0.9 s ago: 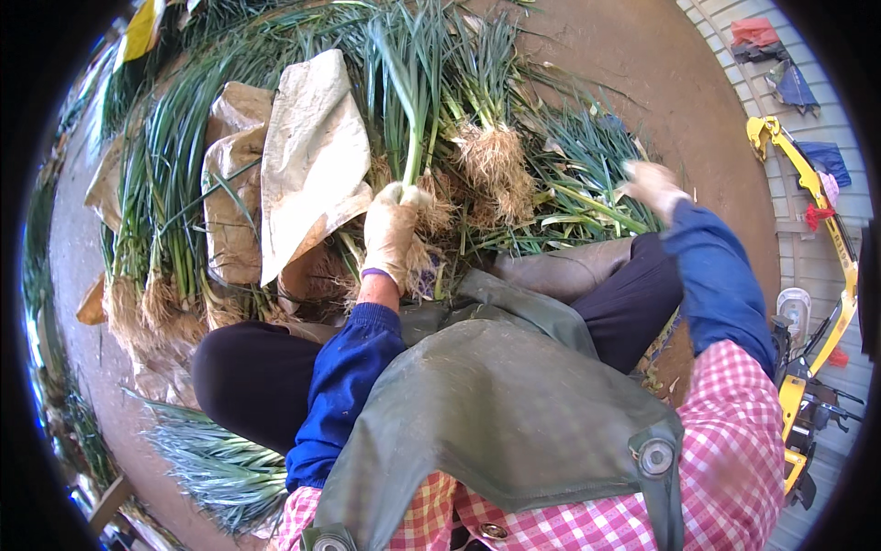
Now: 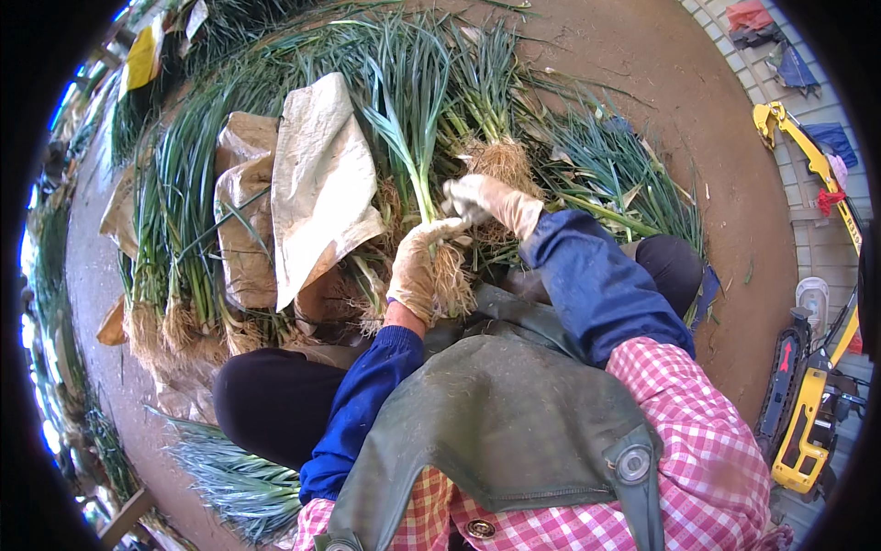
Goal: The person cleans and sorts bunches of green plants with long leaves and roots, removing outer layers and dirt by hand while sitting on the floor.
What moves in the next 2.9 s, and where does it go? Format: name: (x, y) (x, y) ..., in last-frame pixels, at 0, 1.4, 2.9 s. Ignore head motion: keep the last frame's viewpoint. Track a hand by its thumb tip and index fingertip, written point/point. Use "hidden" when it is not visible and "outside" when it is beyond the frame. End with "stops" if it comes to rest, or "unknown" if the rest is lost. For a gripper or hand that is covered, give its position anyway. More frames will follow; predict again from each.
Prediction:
green onion with roots: (417, 179) (406, 183) (385, 190)
green onion with roots: hidden (439, 160) (413, 179)
left hand: (443, 224)/(457, 221) (439, 225)/(451, 222) (409, 237)/(414, 226)
right hand: (442, 194)/(447, 211) (433, 174)/(424, 193) (407, 218)/(408, 232)

